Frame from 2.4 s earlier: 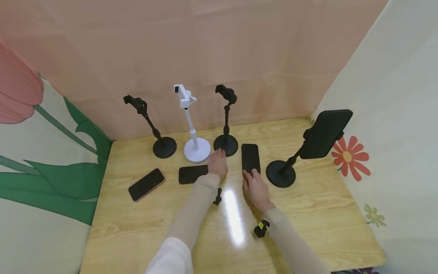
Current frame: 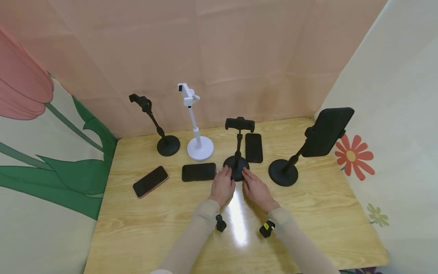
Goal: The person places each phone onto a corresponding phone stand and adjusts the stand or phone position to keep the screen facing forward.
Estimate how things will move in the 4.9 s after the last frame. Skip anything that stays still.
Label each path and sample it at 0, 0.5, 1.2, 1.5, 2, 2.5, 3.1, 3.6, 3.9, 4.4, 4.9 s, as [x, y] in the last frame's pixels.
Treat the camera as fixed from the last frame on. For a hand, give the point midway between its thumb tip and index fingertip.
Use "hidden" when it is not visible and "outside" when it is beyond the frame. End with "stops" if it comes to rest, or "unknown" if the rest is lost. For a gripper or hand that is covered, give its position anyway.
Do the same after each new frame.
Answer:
black phone stand: [238, 149] [244, 155] stops
left hand: [243, 174] [249, 179] [250, 181] [251, 182] [251, 182] [251, 182] [248, 183] [242, 193] [242, 195] stops
right hand: [255, 178] [260, 180] [263, 180] [263, 181] [263, 181] [263, 179] [267, 160] [266, 154] [265, 155] [267, 155] [268, 151]

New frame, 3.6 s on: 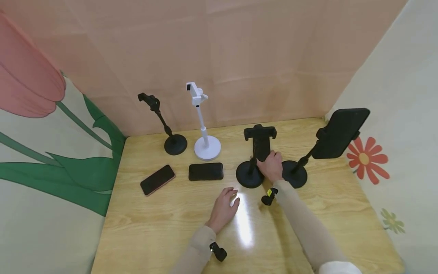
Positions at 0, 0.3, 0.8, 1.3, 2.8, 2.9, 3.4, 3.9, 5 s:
black phone with purple side button: [262, 148] [262, 148] [262, 147] [266, 145] [288, 129] [289, 131] [284, 145] [263, 166] [232, 207]
left hand: [249, 194] [249, 196] [250, 199] [249, 199] [250, 199] [249, 199] [246, 194] [241, 194] [235, 198]
right hand: [274, 155] [273, 156] [275, 155] [276, 151] [295, 144] [296, 146] [293, 159] [280, 175] [256, 206]

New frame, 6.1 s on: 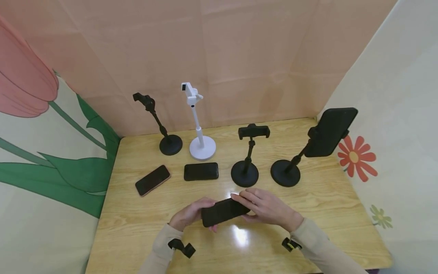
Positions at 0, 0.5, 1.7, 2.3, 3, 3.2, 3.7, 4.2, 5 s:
black phone with purple side button: [225, 211] [226, 206] [233, 197] [234, 199] [236, 197] [236, 196] [240, 195] [242, 195] [245, 195]
left hand: [230, 208] [231, 208] [243, 202] [245, 202] [246, 201] [247, 199] [247, 194] [243, 176] [244, 143]
right hand: [248, 205] [251, 194] [251, 180] [250, 180] [251, 179] [252, 178] [256, 178] [257, 180] [259, 181]

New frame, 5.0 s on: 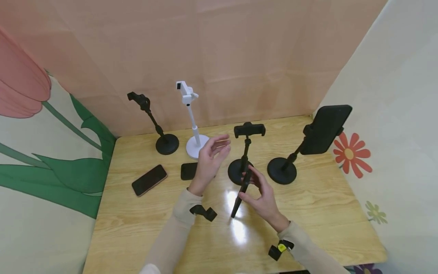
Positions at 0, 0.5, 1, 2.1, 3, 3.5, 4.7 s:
black phone with purple side button: [242, 193] [246, 184] [253, 170] [255, 136] [253, 131] stops
left hand: [240, 141] [248, 130] [251, 129] [250, 130] [250, 131] stops
right hand: [256, 179] [260, 169] [267, 157] [267, 124] [263, 117] [261, 113] [260, 110]

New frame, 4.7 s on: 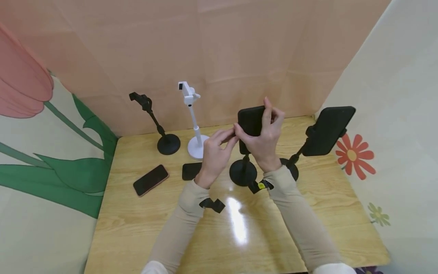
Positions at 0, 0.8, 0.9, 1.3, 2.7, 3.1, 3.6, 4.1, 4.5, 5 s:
left hand: [249, 133] [251, 133] [251, 133] [251, 134] [251, 135] [250, 141] [240, 155] [228, 163] [219, 165] [212, 162]
right hand: [262, 111] [263, 111] [264, 111] [266, 112] [266, 112] [269, 124] [260, 150] [261, 166] [256, 177] [251, 186]

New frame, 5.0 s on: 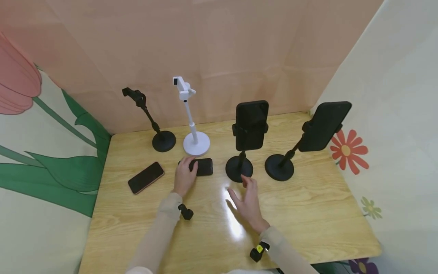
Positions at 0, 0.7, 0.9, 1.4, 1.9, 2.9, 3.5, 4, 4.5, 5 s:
white phone stand: [192, 120] [191, 120] [191, 120] [193, 125] [196, 132] [200, 144] stops
black phone: [196, 167] [196, 167] [196, 167] [196, 168] [194, 175] [190, 184] stops
left hand: [208, 160] [207, 153] [207, 152] [211, 158] [216, 165] [222, 178] [212, 174] [214, 179] stops
right hand: [247, 183] [239, 189] [238, 189] [234, 189] [232, 185] [227, 178] [227, 178] [229, 177] [230, 177] unknown

